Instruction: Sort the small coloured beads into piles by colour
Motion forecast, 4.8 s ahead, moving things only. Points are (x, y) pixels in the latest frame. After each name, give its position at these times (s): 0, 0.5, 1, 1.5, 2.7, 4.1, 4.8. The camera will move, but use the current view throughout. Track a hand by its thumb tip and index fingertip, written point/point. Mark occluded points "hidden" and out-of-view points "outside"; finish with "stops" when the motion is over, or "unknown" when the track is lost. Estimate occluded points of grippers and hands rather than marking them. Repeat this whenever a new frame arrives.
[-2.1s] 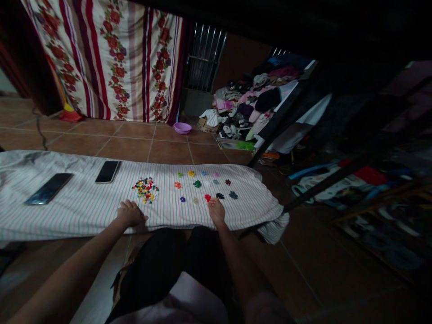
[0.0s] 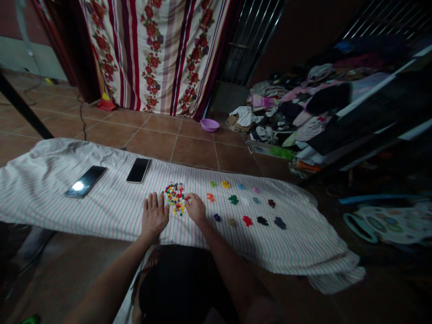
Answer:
small red bead: (186, 198) (188, 199) (191, 199) (191, 197) (249, 225) hidden hidden
left hand: (167, 208)/(161, 195) (173, 191)/(172, 182) (186, 205)/(186, 194) (176, 210)/(174, 197) (174, 211)/(170, 199) stops
right hand: (188, 202)/(185, 199) (189, 201)/(188, 200) (192, 199)/(191, 198) (191, 199)/(191, 198) (254, 231)/(248, 225) (189, 203)/(186, 203) (180, 199)/(180, 198)

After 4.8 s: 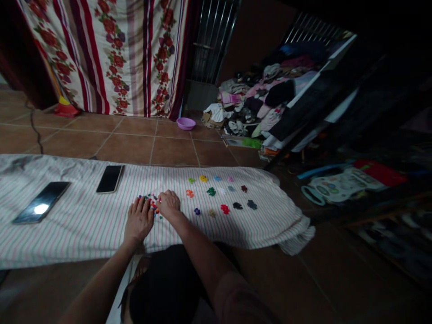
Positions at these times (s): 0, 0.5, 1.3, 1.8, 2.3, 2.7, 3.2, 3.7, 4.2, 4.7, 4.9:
small pink bead: hidden (164, 196) (186, 193) (212, 190) (232, 187) (236, 182) (233, 180) hidden hidden hidden hidden
right hand: (159, 201)/(159, 199) (165, 199)/(163, 197) (186, 197)/(183, 195) (212, 192)/(210, 191) (233, 189)/(231, 188) (238, 184)/(235, 183) (236, 181)/(232, 180) (238, 182)/(234, 179) (202, 194)/(196, 192) (172, 208)/(166, 205) (171, 209)/(167, 207)

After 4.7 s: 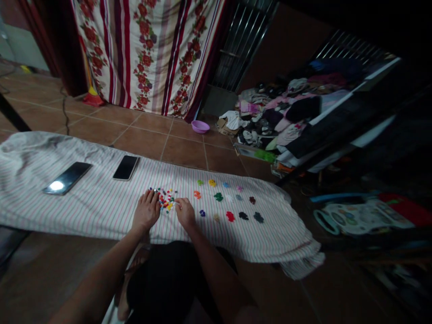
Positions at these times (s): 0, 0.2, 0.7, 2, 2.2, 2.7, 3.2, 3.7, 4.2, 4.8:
small white bead: hidden hidden hidden (176, 200) (180, 201) (210, 200) (232, 198) (232, 198) hidden hidden
right hand: (178, 205)/(173, 202) (177, 206)/(174, 203) (178, 205)/(175, 204) (176, 204)/(173, 199) (179, 202)/(177, 201) (211, 203)/(207, 200) (234, 203)/(230, 198) (233, 204)/(230, 196) (228, 199)/(225, 194) (214, 197)/(215, 193)

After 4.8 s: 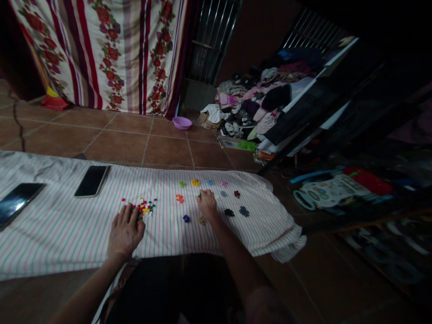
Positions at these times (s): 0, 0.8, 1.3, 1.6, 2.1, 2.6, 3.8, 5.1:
right hand: (198, 197)/(199, 193) (194, 198)/(193, 194) (193, 197)/(194, 193) (197, 195)/(195, 191) (212, 197)/(210, 193) (210, 199)/(207, 196) (202, 194)/(195, 192) (186, 199)/(179, 195)

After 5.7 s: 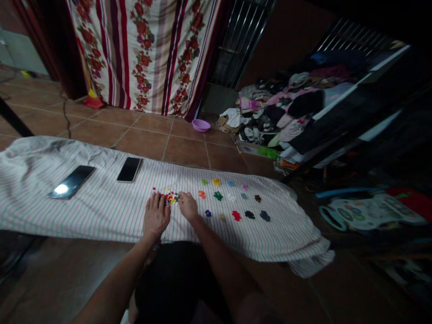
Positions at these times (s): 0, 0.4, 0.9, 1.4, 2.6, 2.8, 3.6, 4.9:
small green bead: (179, 195) (182, 197) (222, 198) (219, 197) hidden hidden hidden hidden
left hand: (168, 207)/(166, 196) (166, 207)/(165, 196) (166, 211)/(169, 208) (167, 210)/(167, 211) (151, 205)/(153, 198) (148, 208)/(152, 201) (157, 208)/(159, 199) (158, 211)/(160, 207)
right hand: (181, 199)/(178, 196) (184, 200)/(180, 197) (222, 201)/(219, 198) (220, 201)/(217, 200) (182, 211)/(175, 204) (182, 211)/(176, 204) (180, 200)/(176, 199) (176, 197)/(176, 196)

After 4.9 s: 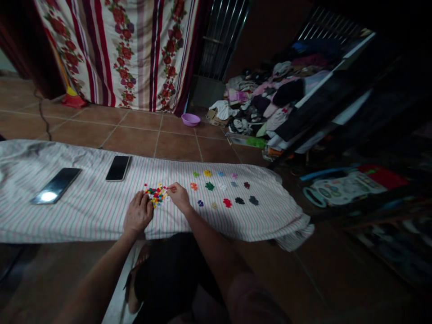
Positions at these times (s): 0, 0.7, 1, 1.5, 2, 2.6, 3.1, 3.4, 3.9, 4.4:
small red bead: (168, 189) (227, 206) (228, 208) (229, 206) hidden hidden hidden hidden hidden hidden
right hand: (168, 191)/(168, 190) (229, 208)/(225, 205) (231, 210)/(228, 207) (232, 209)/(227, 205) (232, 208)/(229, 207) (193, 202)/(190, 199) (162, 196)/(157, 195) (158, 193)/(155, 194) (157, 194)/(156, 192) (157, 191)/(156, 191)

